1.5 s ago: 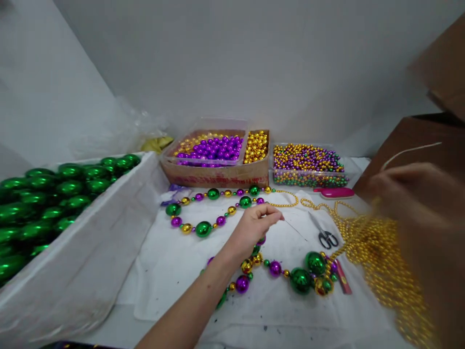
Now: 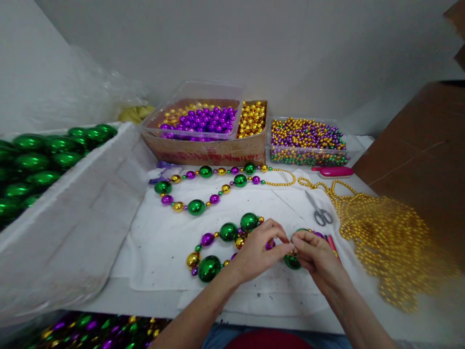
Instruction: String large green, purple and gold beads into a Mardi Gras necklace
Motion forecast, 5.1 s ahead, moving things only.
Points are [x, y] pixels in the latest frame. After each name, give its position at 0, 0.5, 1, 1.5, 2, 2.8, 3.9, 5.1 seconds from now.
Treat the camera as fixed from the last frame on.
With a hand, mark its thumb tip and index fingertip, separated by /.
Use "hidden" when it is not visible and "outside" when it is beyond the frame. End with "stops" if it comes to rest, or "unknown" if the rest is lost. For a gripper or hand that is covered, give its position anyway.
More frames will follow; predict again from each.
large green, purple and gold bead necklace: [236, 238] [231, 242] [236, 246] [240, 248] [234, 239] [240, 238] [253, 257] [259, 265]
left hand: [290, 244]/[290, 248] [286, 233]/[280, 239] [292, 256]/[295, 248] [291, 251]/[292, 260] [284, 240]/[281, 246] [279, 258]/[283, 269] [248, 287]/[249, 300] [280, 328]/[266, 343]
right hand: [293, 238]/[295, 244] [297, 253]/[286, 250] [303, 256]/[305, 260] [294, 252]/[297, 256] [294, 262]/[291, 270] [281, 254]/[283, 257] [328, 279]/[328, 283] [291, 272]/[295, 287]

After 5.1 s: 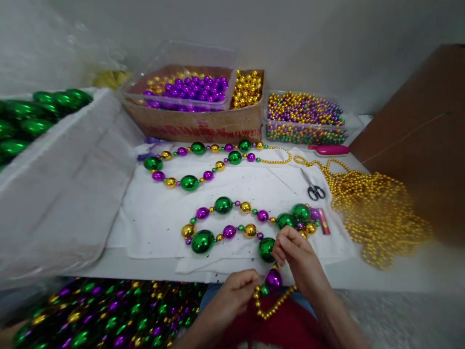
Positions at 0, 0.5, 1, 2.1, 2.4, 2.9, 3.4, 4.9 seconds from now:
large green, purple and gold bead necklace: [251, 233] [254, 238] [253, 242] [227, 191] [246, 197] [248, 218] [257, 228] [262, 201]
left hand: [269, 283]/[256, 297] [261, 313]/[258, 325] [256, 296]/[260, 309] unknown
right hand: [282, 236]/[285, 249] [280, 276]/[286, 291] [276, 301]/[283, 312] unknown

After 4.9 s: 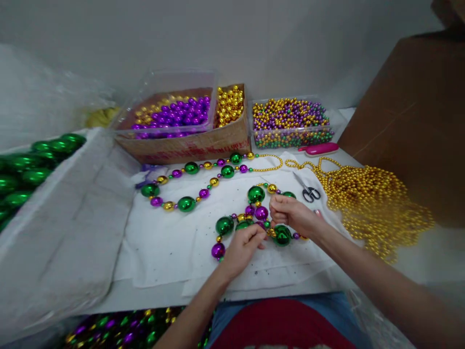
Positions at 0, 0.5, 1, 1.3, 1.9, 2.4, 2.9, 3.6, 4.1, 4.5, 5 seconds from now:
large green, purple and gold bead necklace: [254, 215] [248, 227] [241, 221] [245, 221] [238, 229] [239, 223] [261, 222] [269, 214] [267, 211] [270, 215] [269, 223]
left hand: [267, 234]/[268, 245] [258, 253]/[263, 261] [219, 237]/[220, 245] [225, 232]/[223, 241] [222, 256]/[223, 270] [210, 232]/[215, 243] [244, 180]/[247, 191] [256, 203]/[256, 210] [266, 223]/[264, 230] [270, 228]/[267, 235] [276, 244]/[276, 260]
right hand: [272, 204]/[280, 212] [266, 223]/[273, 233] [262, 209]/[268, 218] [255, 212]/[263, 220] [248, 228]/[255, 239] [237, 231]/[247, 243] [274, 174]/[283, 186] [286, 195]/[290, 204] [303, 221]/[308, 233] [306, 223]/[312, 235] [300, 230]/[304, 242]

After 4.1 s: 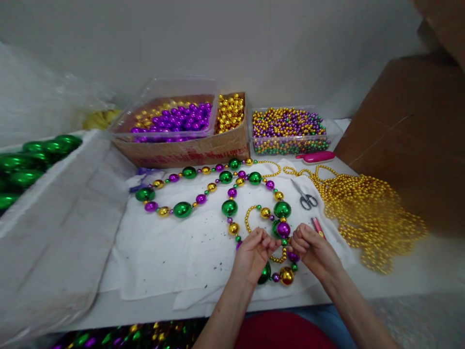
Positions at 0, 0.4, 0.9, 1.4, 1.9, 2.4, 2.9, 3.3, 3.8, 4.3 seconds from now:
large green, purple and gold bead necklace: [266, 219] [269, 223] [267, 232] [266, 229] [264, 245] [265, 247] [265, 242] [278, 280] [276, 270] [273, 252]
left hand: [264, 231]/[262, 239] [269, 237]/[265, 244] [275, 254]/[274, 271] [302, 274]/[299, 294] [280, 263]/[276, 286] [303, 342]/outside [298, 296]/[282, 309] [300, 267]/[287, 282] [300, 238]/[292, 255] [307, 171]/[293, 194]
right hand: [301, 230]/[306, 242] [304, 232]/[310, 245] [298, 239]/[303, 252] [300, 244]/[305, 259] [304, 239]/[308, 260] [312, 255]/[319, 272] [306, 246]/[312, 263] [302, 227]/[311, 249] [307, 204]/[318, 222] [285, 132]/[302, 153]

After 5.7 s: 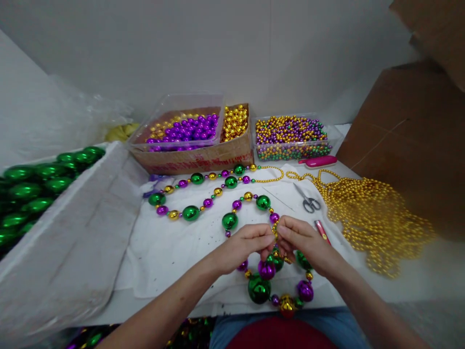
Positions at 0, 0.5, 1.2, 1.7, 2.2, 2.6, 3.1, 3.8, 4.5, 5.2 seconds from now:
large green, purple and gold bead necklace: [269, 258] [272, 256] [275, 260] [277, 256] [280, 257] [278, 250] [269, 247] [259, 255] [256, 255] [256, 259]
left hand: [277, 240]/[272, 253] [259, 235]/[256, 245] [283, 282]/[290, 272] [291, 285]/[290, 286] [296, 298]/[293, 291] [300, 288]/[293, 289] [267, 220]/[275, 225] [258, 250]/[269, 248] [230, 245]/[233, 245] [233, 247]/[234, 254]
right hand: [278, 226]/[282, 242] [298, 235]/[299, 254] [294, 250]/[297, 269] [297, 269]/[300, 291] [300, 293]/[299, 310] [310, 262]/[299, 248] [277, 262]/[265, 248] [269, 240]/[269, 241] [271, 233]/[274, 237] [263, 240]/[269, 245]

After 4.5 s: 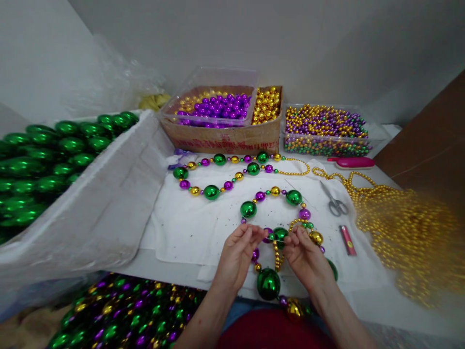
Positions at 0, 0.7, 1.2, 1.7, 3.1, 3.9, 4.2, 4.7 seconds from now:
large green, purple and gold bead necklace: [280, 247] [277, 250] [282, 249] [287, 249] [283, 240] stops
left hand: [255, 231]/[257, 232] [255, 234]/[254, 240] [281, 239]/[279, 228] [289, 243]/[284, 250] [279, 233]/[276, 236] [280, 231]/[277, 232] [280, 242]/[281, 242] [282, 251]/[283, 252]
right hand: [298, 228]/[298, 232] [287, 233]/[291, 239] [290, 229]/[293, 236] [288, 227]/[284, 230] [278, 246]/[278, 245] [280, 248]/[273, 245] [281, 247]/[280, 253] [288, 247]/[291, 253]

